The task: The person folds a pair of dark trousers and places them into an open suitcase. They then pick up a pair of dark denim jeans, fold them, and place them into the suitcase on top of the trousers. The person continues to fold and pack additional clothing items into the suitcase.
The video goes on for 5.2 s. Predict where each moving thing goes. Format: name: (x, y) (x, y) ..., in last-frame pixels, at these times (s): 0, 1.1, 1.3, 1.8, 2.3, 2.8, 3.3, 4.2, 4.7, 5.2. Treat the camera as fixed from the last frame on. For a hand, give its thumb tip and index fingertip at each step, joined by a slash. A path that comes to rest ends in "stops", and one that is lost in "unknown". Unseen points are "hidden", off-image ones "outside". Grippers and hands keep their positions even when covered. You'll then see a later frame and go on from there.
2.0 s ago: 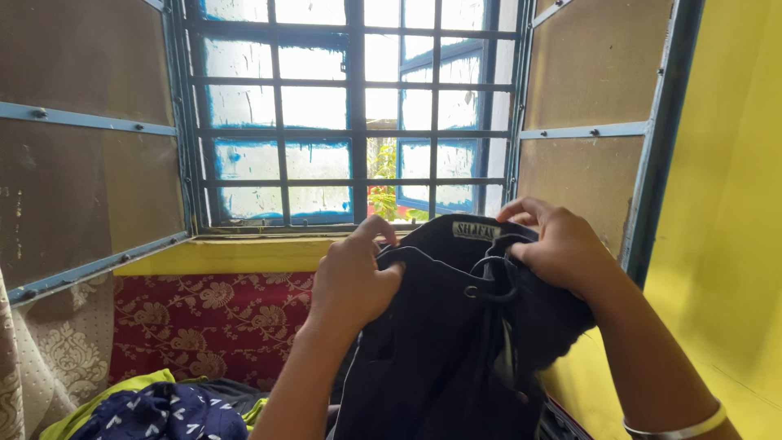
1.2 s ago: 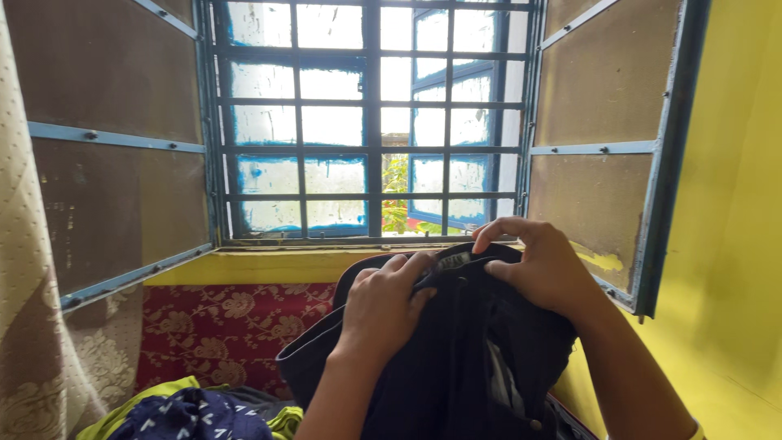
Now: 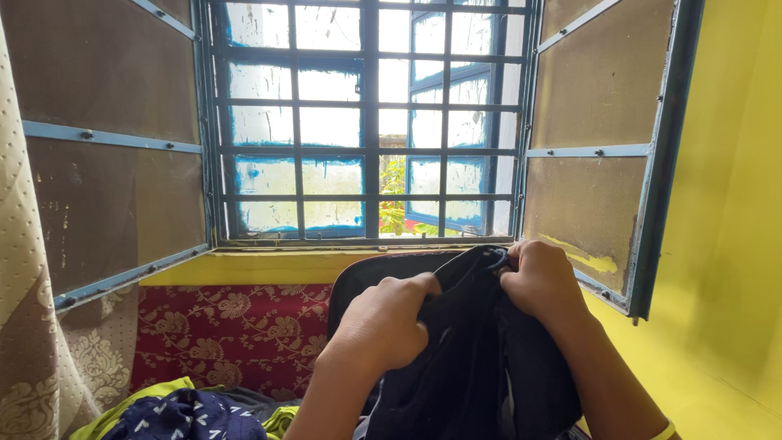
dark cargo trousers: (464, 354) (481, 389) (483, 426) (441, 376) (420, 361) (419, 372) (436, 340) (445, 338) (454, 335) (460, 332)
left hand: (416, 331)/(435, 290) (528, 360)/(480, 292) (522, 394)/(484, 278) (451, 299)/(432, 263) (408, 265)/(399, 261) (421, 267)/(415, 251) (447, 280)/(435, 268) (407, 243)/(401, 214) (450, 236)/(444, 208) (445, 255)/(447, 209)
right hand: (507, 277)/(509, 270) (503, 250)/(490, 241) (498, 252)/(483, 241) (500, 254)/(492, 246) (464, 240)/(485, 216) (429, 284)/(416, 233) (445, 257)/(440, 230) (470, 280)/(456, 258) (474, 247)/(470, 215) (475, 254)/(470, 227)

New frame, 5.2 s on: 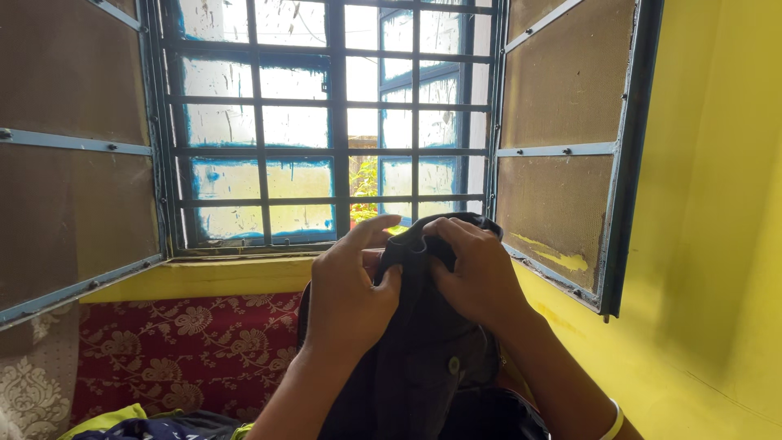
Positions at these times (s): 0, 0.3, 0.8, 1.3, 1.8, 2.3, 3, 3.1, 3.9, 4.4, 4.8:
dark cargo trousers: (415, 348) (415, 350) (426, 354) (440, 334) (423, 321) (423, 331) (527, 190) (554, 187) (496, 190) (451, 246) (481, 237)
left hand: (398, 266)/(398, 217) (404, 269)/(398, 229) (418, 273)/(402, 246) (422, 304)/(404, 311) (389, 263)/(387, 264) (389, 199)/(355, 224) outside outside (375, 229)/(372, 248) (297, 193)/(368, 243) (380, 354)/(370, 296)
right hand: (431, 264)/(426, 235) (415, 268)/(415, 224) (422, 269)/(424, 245) (443, 241)/(446, 221) (415, 273)/(446, 209) (414, 178)/(436, 118) outside outside outside outside outside

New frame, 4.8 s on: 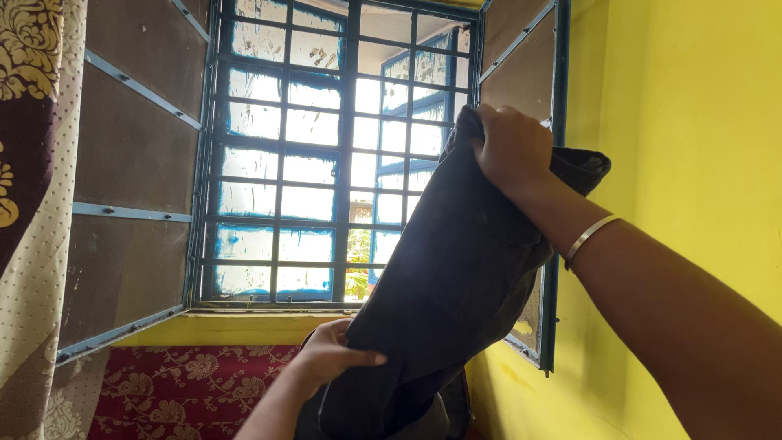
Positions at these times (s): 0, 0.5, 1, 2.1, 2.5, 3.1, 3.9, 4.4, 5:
dark cargo trousers: (440, 293) (429, 292) (426, 276) (458, 300) (476, 312) (483, 314) (474, 316) (417, 321) (423, 344)
left hand: (381, 359)/(375, 328) (355, 361)/(344, 416) (371, 401)/(339, 382) (335, 362)/(349, 367) (410, 351)/(387, 347) (432, 325)/(418, 322) (422, 296)/(419, 302) (397, 243)/(385, 241) (425, 241)/(415, 234)
right hand: (473, 140)/(484, 123) (478, 141)/(493, 118) (494, 136)/(512, 112) (507, 144)/(523, 124) (500, 154)/(517, 125) (486, 167)/(507, 126) (519, 170)/(538, 149) (517, 239)/(528, 214) (417, 207)/(414, 240)

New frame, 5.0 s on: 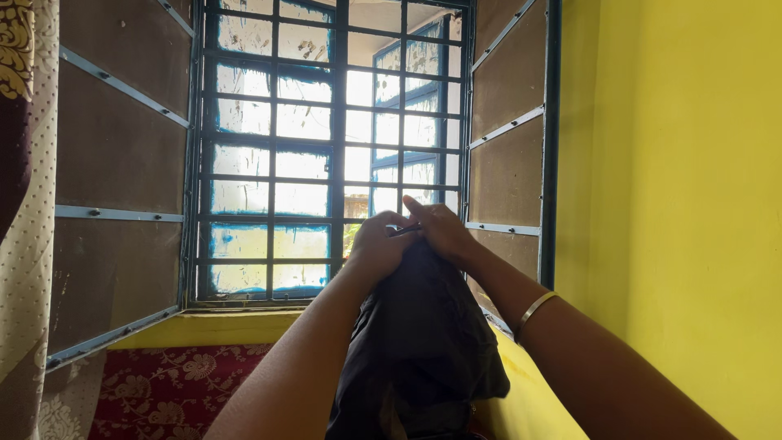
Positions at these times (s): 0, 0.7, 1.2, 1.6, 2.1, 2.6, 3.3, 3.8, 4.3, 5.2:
dark cargo trousers: (418, 336) (439, 314) (441, 313) (413, 320) (384, 330) (401, 329) (447, 314) (460, 301) (466, 309) (454, 308)
left hand: (418, 233)/(407, 226) (407, 252)/(412, 245) (388, 280)/(431, 316) (356, 248)/(348, 305) (356, 282)/(333, 295) (343, 307)/(337, 314) (420, 340)/(396, 289) (398, 339)/(397, 306) (427, 343)/(404, 318) (372, 370)/(367, 356)
right hand: (408, 199)/(407, 233) (432, 152)/(450, 183) (447, 138)/(458, 169) (452, 178)/(467, 197) (446, 186)/(463, 196) (422, 184)/(443, 192) (427, 178)/(444, 189) (457, 176)/(473, 187) (477, 176)/(495, 188) (466, 171)/(486, 187)

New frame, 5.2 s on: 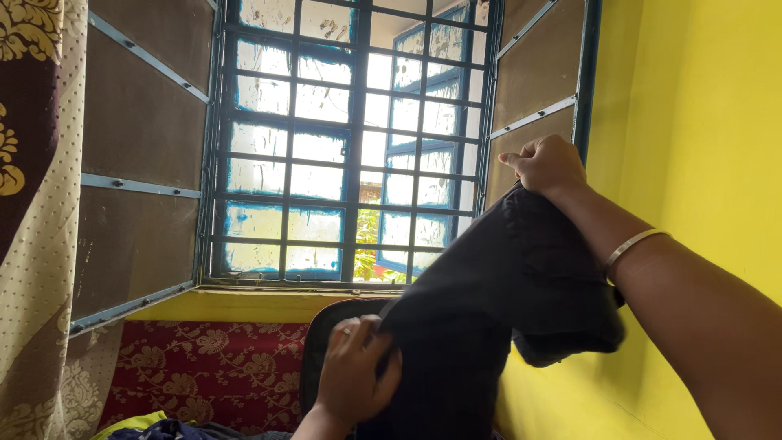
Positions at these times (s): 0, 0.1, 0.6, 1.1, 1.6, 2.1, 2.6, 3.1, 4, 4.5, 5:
dark cargo trousers: (483, 299) (488, 300) (514, 312) (512, 332) (499, 341) (504, 342) (496, 340) (473, 344) (471, 351) (483, 331) (460, 334)
left hand: (396, 356)/(391, 342) (404, 402)/(412, 366) outside/(476, 427) (446, 252)/(446, 246) (452, 224)/(448, 213) (464, 241)/(452, 242) (441, 292)/(434, 306) (441, 232)/(435, 256) (459, 222)/(459, 236) (446, 229)/(443, 263) (464, 196)/(449, 230)
right hand: (502, 158)/(521, 176) (491, 160)/(515, 175) (455, 186)/(488, 194) (446, 201)/(459, 200) (436, 195)/(434, 184) (442, 204)/(456, 194) (477, 184)/(502, 188) (464, 217)/(459, 224) (440, 178)/(445, 222) (484, 155)/(510, 196) (466, 200)/(466, 237)

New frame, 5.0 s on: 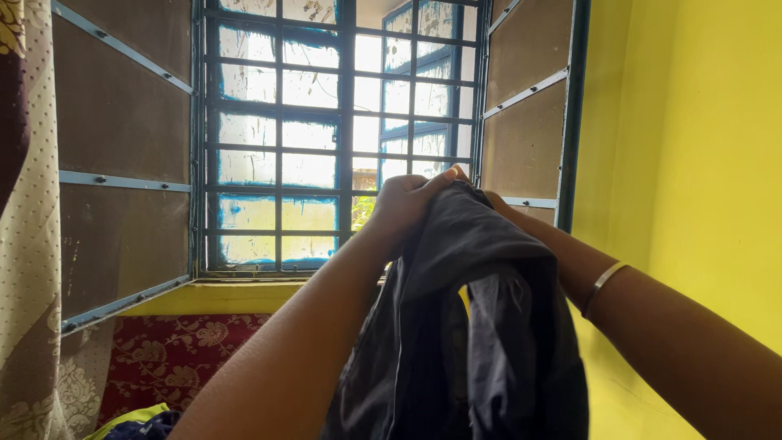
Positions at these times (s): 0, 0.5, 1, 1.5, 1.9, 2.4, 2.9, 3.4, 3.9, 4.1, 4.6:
dark cargo trousers: (452, 312) (452, 322) (456, 301) (472, 302) (476, 306) (396, 356) (305, 425) outside outside outside outside
left hand: (451, 174)/(437, 209) (443, 195)/(440, 222) (401, 277)/(394, 287) (320, 355)/(322, 348) (301, 336)/(292, 318) (253, 366)/(230, 343) (127, 385)/(124, 376) (172, 407)/(152, 403) (181, 417)/(160, 403) (168, 415)/(155, 413) (167, 420)/(160, 432)
right hand: (455, 179)/(457, 216) (422, 176)/(429, 211) (464, 171)/(492, 196) (520, 183)/(538, 194) (504, 230)/(521, 236) (432, 289)/(445, 293) (328, 367)/(351, 379) (346, 436)/(359, 437) outside outside outside

